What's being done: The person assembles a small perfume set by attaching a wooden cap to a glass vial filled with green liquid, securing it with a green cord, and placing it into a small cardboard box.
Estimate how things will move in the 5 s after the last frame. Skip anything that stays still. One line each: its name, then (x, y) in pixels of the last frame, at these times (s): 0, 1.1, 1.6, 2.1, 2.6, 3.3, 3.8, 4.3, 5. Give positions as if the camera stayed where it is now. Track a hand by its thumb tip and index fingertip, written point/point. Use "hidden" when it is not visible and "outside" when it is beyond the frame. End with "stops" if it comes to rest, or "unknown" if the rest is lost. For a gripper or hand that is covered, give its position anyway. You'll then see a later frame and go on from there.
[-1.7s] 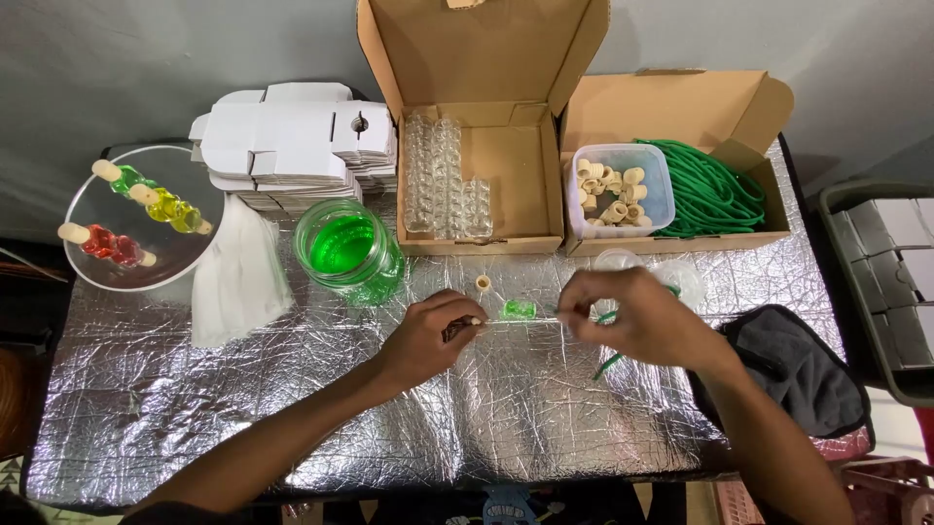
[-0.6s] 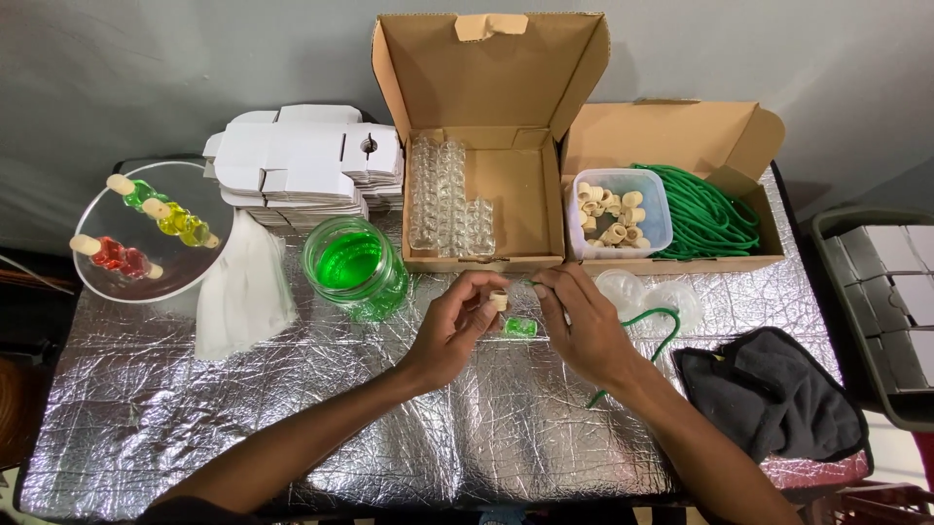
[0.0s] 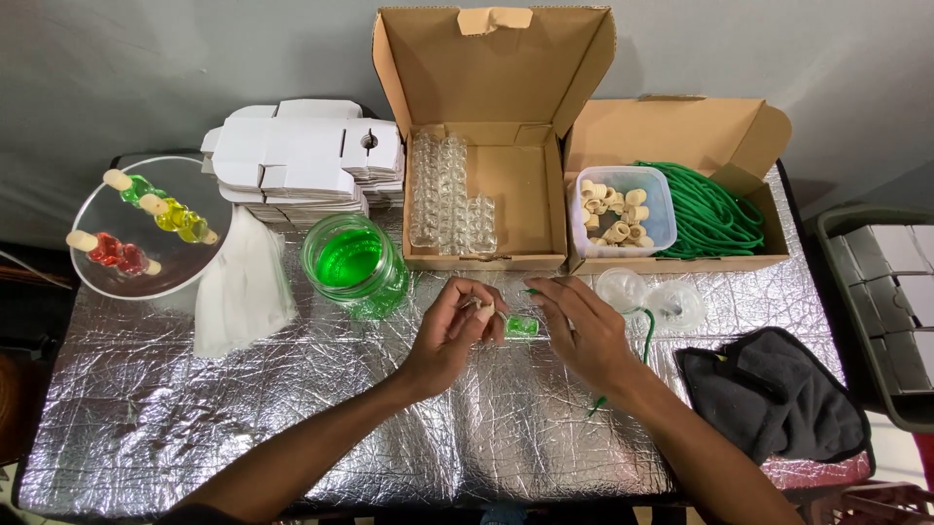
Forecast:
green cord: (647, 328) (610, 395) (624, 331) (555, 321) (558, 340) (515, 320) (556, 336) (553, 341) (578, 334)
left hand: (485, 311)/(491, 305) (449, 279)/(454, 288) (502, 315)/(506, 303) (481, 300)/(481, 302) (494, 324)/(502, 323) (496, 325)/(503, 307) (475, 314)/(480, 295) (487, 318)/(502, 318) (489, 322)/(486, 350)
right hand: (539, 295)/(529, 287) (572, 284)/(561, 292) (524, 318)/(517, 320) (531, 305)/(525, 304) (527, 336)/(522, 295) (529, 318)/(519, 317) (524, 317)/(519, 319) (522, 324)/(518, 325) (519, 330)/(512, 332)

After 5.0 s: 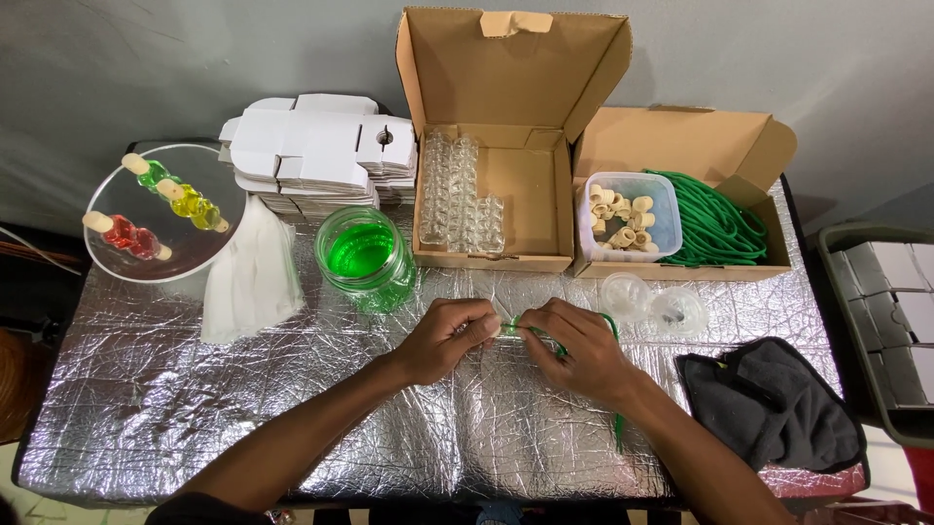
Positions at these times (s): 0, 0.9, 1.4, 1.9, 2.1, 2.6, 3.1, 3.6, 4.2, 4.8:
green cord: (584, 332) (553, 340) (556, 339) (556, 338) (557, 338) (556, 333) (562, 340) (558, 338) (554, 335) (561, 341)
left hand: (497, 317)/(492, 345) (501, 329)/(504, 302) (501, 331)/(503, 307) (501, 328)/(503, 306) (503, 328)/(505, 307) (505, 331)/(504, 313) stops

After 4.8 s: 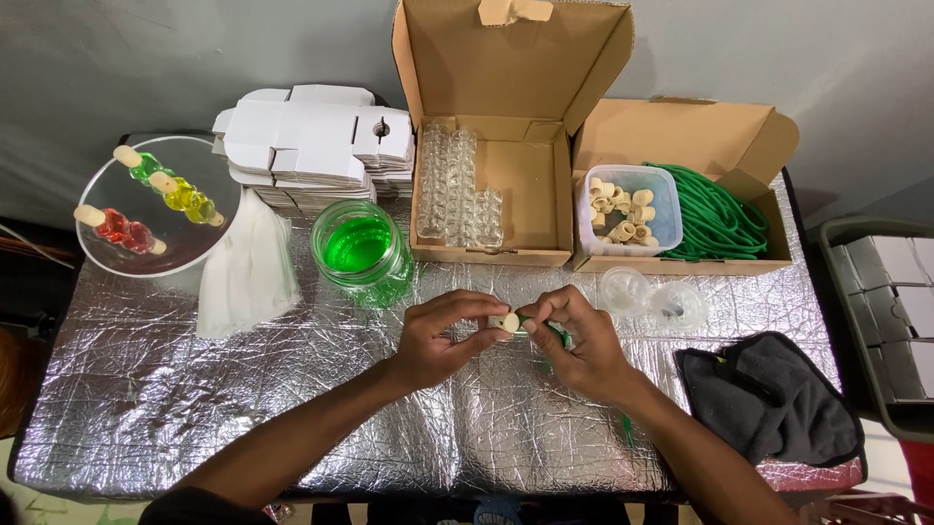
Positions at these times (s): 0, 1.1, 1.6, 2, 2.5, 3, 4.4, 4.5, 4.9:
wooden cap: (509, 322) (504, 331) (499, 337) (502, 347) (515, 334) (512, 327) (509, 332) (509, 334) (493, 307)
green cord: (560, 337) (598, 323) (591, 327) (539, 353) (547, 343) (545, 339) (579, 313) (580, 315) (541, 299)
left hand: (503, 333)/(504, 312) (498, 316)/(497, 323) (480, 320)/(488, 335) (486, 329)/(491, 342) (466, 300)/(471, 306) (512, 336)/(508, 316) (509, 343)/(514, 327) (508, 345)/(513, 328) (486, 317)/(504, 301)
right hand: (531, 326)/(535, 320) (519, 334)/(508, 338) (508, 340)/(499, 337) (499, 358)/(498, 337) (510, 339)/(515, 327) (510, 339)/(512, 321) (743, 280)/(741, 276) (771, 273)/(764, 274) (613, 297)/(609, 292)

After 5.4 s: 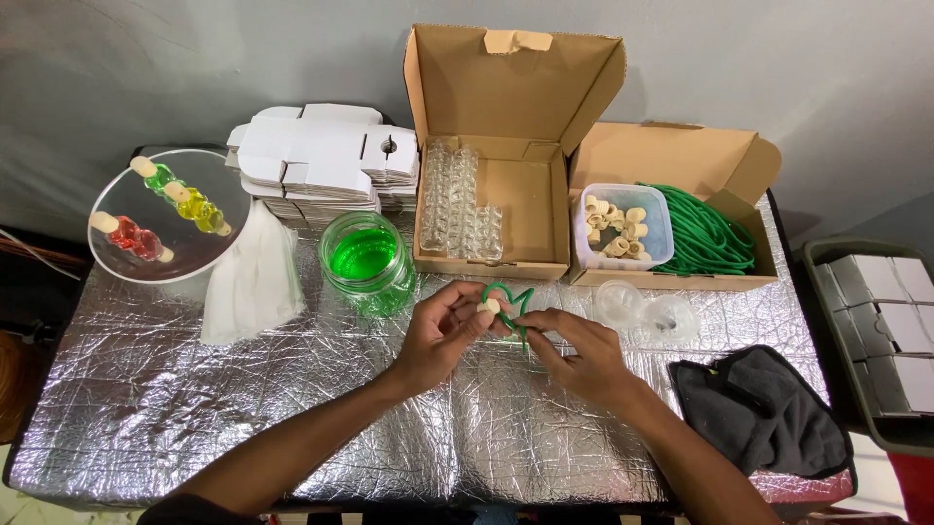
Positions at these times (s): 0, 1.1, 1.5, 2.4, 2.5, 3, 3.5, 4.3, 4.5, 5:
wooden cap: (489, 308) hidden hidden (436, 293) stops
green cord: (514, 299) (504, 308) (500, 297) (490, 288) (489, 288) (479, 286) (473, 286) (460, 291) (460, 293) (479, 308)
left hand: (491, 314)/(501, 294) (457, 312)/(471, 293) (442, 311)/(458, 281) (485, 323)/(496, 319) (478, 323)/(495, 319) (477, 333)/(499, 333) (496, 327)/(501, 315) (507, 333)/(509, 325) (509, 342)/(510, 336) (412, 322)/(436, 345)
right hand: (528, 331)/(520, 319) (558, 307)/(558, 299) (559, 307)/(552, 296) (540, 344)/(509, 318) (539, 349)/(510, 317) (536, 367)/(521, 323) (532, 356)/(519, 320) (515, 343)/(509, 335) stops

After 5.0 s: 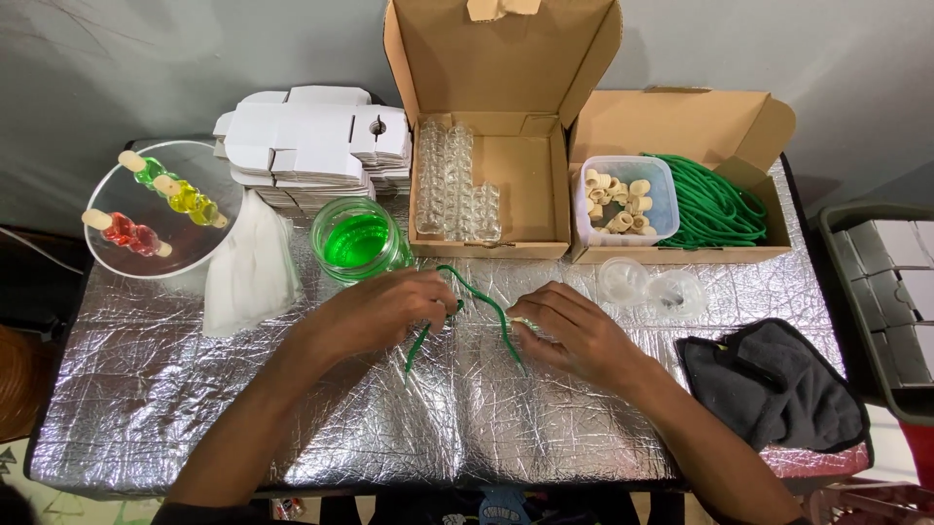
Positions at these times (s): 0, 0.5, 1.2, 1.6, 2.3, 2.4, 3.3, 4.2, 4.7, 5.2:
green cord: (474, 292) (473, 292) (473, 280) (470, 280) (463, 272) (463, 271) (456, 287) (446, 272) (449, 278) (451, 281)
small wooden bead: (520, 321) (515, 363) (510, 344) (509, 343) hidden hidden (509, 325) stops
left hand: (407, 308)/(432, 330) (436, 353)/(437, 353) (496, 341)/(491, 344) (499, 346)/(495, 341) (488, 308)/(491, 309) (487, 307)/(492, 308) (499, 330)/(507, 301) (488, 309)/(495, 307) (493, 316)/(503, 316) (493, 328)/(502, 322)
right hand: (514, 331)/(508, 318) (529, 378)/(526, 381) (522, 357)/(508, 354) (517, 357)/(504, 354) (538, 315)/(524, 299) (516, 328)/(511, 298) (517, 320)/(507, 323) (549, 315)/(526, 271) (518, 321)/(511, 312) (510, 328)/(512, 317)

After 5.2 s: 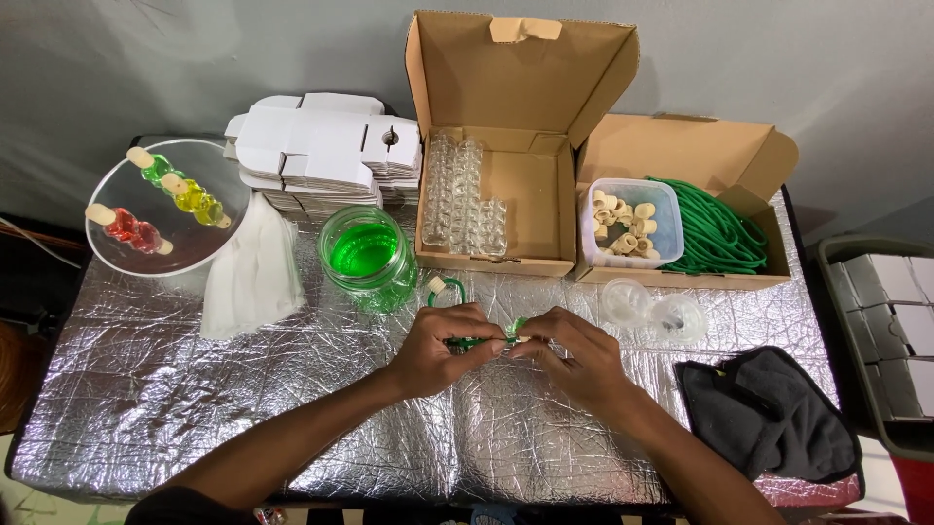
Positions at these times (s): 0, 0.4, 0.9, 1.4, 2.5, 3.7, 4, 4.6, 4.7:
green cord: (460, 295) (460, 297) (464, 299) (467, 300) (585, 325) (506, 331) (541, 338) (517, 331) (525, 331)
small wooden bead: (521, 340) (514, 346) (509, 341) (507, 336) (491, 321) (520, 337) (516, 344) (535, 335) (532, 339)
left hand: (499, 344)/(509, 338) (500, 346)/(510, 340) (502, 341)/(513, 336) (505, 345)/(507, 322) (494, 332)/(498, 320) (495, 332)/(498, 321) (490, 333)/(494, 330) stops
right hand: (516, 345)/(519, 334) (512, 348)/(512, 346) (528, 343)/(511, 345) (522, 340)/(511, 338) (696, 321)/(684, 323) (536, 340)/(528, 346) (534, 336)/(523, 326) (538, 331)/(519, 324) (534, 339)/(524, 328)

